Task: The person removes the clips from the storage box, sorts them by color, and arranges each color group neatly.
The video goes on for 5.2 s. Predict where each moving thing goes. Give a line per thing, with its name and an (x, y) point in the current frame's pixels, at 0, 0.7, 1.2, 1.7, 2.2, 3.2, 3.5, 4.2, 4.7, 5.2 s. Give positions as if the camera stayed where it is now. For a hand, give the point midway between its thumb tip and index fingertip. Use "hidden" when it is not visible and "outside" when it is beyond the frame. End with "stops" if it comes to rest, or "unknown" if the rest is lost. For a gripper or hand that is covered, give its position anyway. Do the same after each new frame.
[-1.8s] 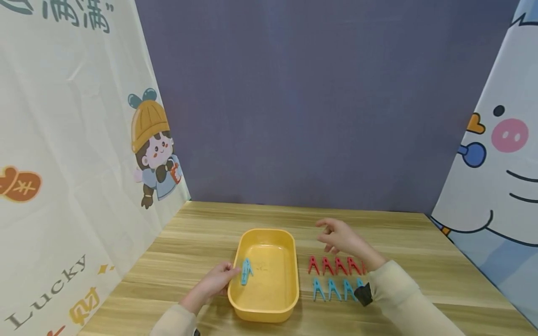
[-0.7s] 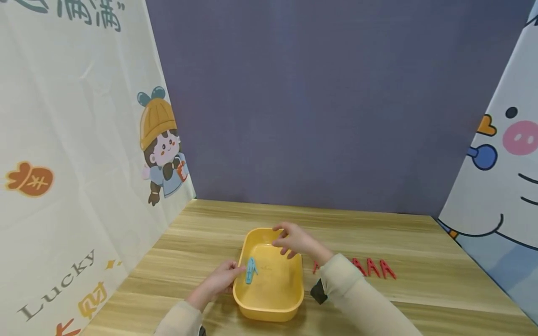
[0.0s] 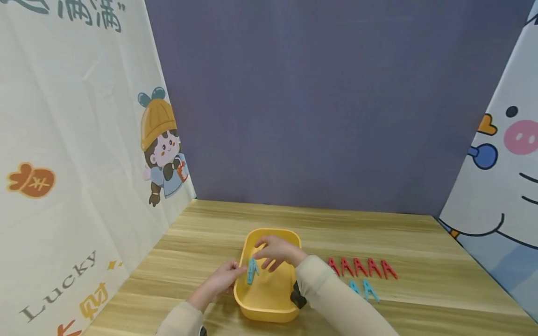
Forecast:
blue plastic clip: (250, 273) (250, 273) (249, 266) (247, 267) (245, 264) (261, 245) (270, 244) (285, 246) (299, 246) (316, 246)
right hand: (255, 254) (251, 265) (250, 268) (247, 266) (248, 259) (265, 243) (273, 242) (286, 243) (300, 244) (317, 243)

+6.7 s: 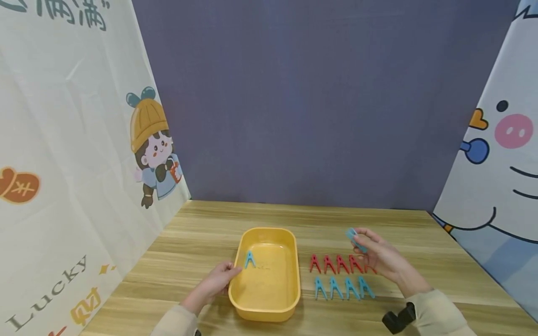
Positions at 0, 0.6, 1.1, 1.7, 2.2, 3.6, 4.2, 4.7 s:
blue plastic clip: (356, 240) (366, 239) (378, 247) (382, 257) (382, 267) (380, 288) stops
right hand: (359, 237) (367, 239) (378, 247) (386, 260) (386, 270) (387, 279) (356, 244) (323, 228)

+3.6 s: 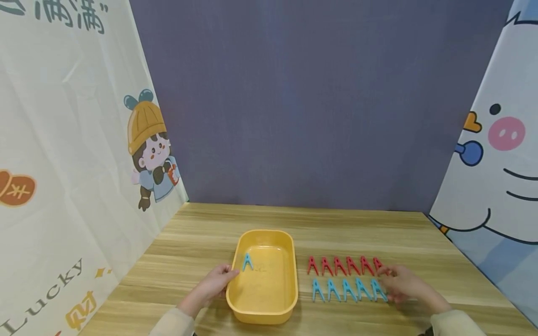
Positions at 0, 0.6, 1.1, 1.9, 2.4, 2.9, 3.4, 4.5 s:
blue plastic clip: (247, 262) (247, 262) (247, 262) (247, 262) (247, 262) (247, 262) (246, 263) (246, 243)
right hand: (384, 281) (353, 245) (321, 229) (273, 233) (253, 240) (248, 257) (245, 260) (248, 240)

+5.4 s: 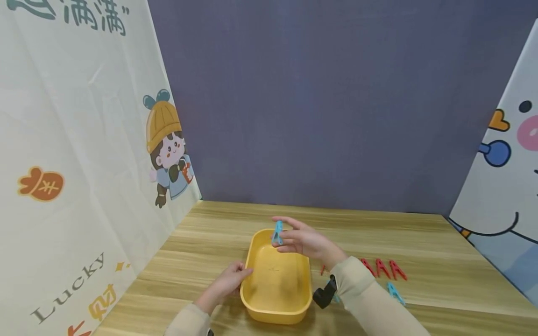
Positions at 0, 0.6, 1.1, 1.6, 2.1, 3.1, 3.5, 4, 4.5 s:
blue plastic clip: (277, 233) (302, 231) (328, 230) (349, 233) (375, 237) (409, 260) (414, 271) (414, 283) (411, 289)
right hand: (277, 228) (300, 224) (325, 223) (346, 227) (376, 238) (410, 261) (417, 271) (417, 286) (414, 291)

